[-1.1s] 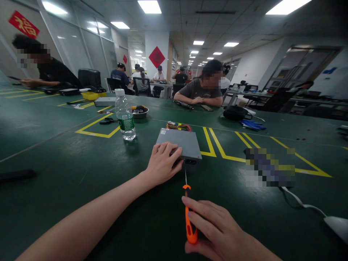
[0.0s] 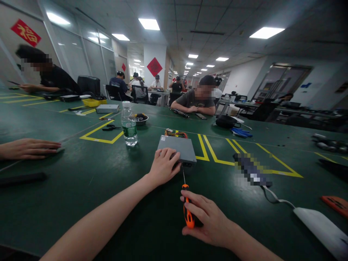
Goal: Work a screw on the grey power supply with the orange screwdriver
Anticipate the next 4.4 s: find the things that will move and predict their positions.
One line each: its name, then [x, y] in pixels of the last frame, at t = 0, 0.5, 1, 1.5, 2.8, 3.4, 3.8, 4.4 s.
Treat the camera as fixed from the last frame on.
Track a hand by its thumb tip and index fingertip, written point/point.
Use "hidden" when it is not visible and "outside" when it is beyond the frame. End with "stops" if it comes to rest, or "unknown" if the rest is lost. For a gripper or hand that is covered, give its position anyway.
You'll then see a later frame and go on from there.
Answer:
orange and black screwdriver: [186, 199] [190, 195] [191, 195] [204, 199] [199, 198] [197, 198] [198, 199] [201, 198]
right hand: [186, 228]/[183, 204] [188, 207]/[187, 200] [190, 198]/[187, 193] [203, 200]/[199, 198] [200, 226]/[193, 208] [200, 229]/[195, 207] [197, 225]/[196, 208] [200, 227]/[200, 206]

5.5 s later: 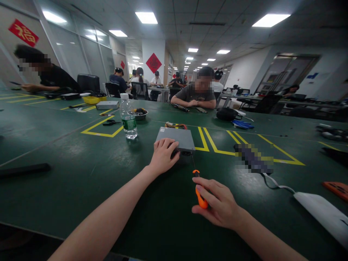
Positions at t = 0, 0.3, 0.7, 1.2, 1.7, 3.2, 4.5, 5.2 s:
orange and black screwdriver: [197, 182] [196, 183] [197, 183] [196, 183] [196, 183] [196, 183] [191, 181] [190, 180]
right hand: [195, 210]/[194, 192] [198, 208]/[192, 192] [196, 211]/[196, 191] [194, 210]/[195, 192] [197, 212]/[191, 195] [194, 203]/[195, 191] [191, 195]/[186, 187] [190, 194]/[186, 185]

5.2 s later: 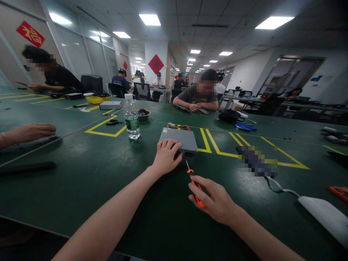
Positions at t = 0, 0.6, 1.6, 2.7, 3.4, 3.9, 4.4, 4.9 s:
orange and black screwdriver: [194, 181] [187, 181] [190, 179] [187, 180] stops
right hand: [194, 195]/[190, 186] [186, 205]/[181, 190] [192, 204]/[184, 188] [187, 204]/[183, 193] [187, 207]/[182, 190] [186, 208]/[180, 191] [187, 207]/[181, 190] [184, 209]/[182, 192]

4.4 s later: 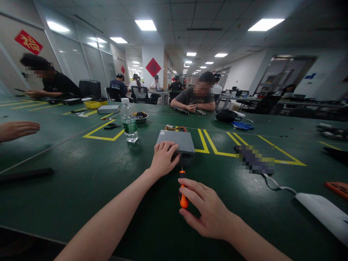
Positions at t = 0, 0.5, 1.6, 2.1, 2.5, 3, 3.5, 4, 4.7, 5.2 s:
orange and black screwdriver: [183, 183] [182, 183] [187, 182] [183, 182] [188, 182] [188, 181] [199, 183] [204, 183] [200, 181] [201, 184]
right hand: [184, 208]/[178, 192] [181, 210]/[179, 193] [185, 206]/[182, 190] [185, 206]/[179, 190] [185, 199]/[187, 190] [187, 188]/[182, 184] [197, 187]/[195, 187] [202, 186]/[199, 187] [198, 194]/[192, 183] [201, 208]/[195, 195]

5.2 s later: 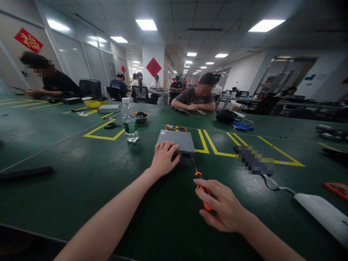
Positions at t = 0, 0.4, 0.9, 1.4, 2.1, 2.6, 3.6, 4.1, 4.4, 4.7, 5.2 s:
right hand: [201, 207]/[195, 194] [203, 205]/[200, 191] [203, 208]/[195, 191] [201, 207]/[201, 192] [208, 203]/[205, 186] [204, 204]/[202, 188] [202, 205]/[197, 193] [200, 206]/[196, 193] [201, 208]/[194, 191] [196, 207]/[196, 193] [196, 193]/[189, 186]

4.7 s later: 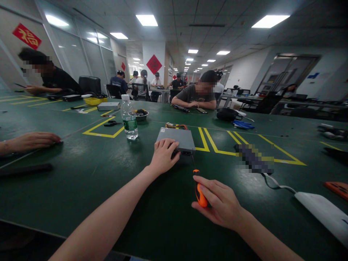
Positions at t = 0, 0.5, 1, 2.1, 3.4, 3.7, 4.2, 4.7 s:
orange and black screwdriver: [197, 181] [196, 180] [197, 178] [188, 180] [187, 179] [185, 178] stops
right hand: [196, 205]/[196, 191] [195, 191]/[189, 183] [200, 185]/[191, 180] [195, 191]/[185, 187] [186, 202]/[181, 189] [188, 203]/[181, 184] [183, 205]/[175, 189] [185, 205]/[178, 191]

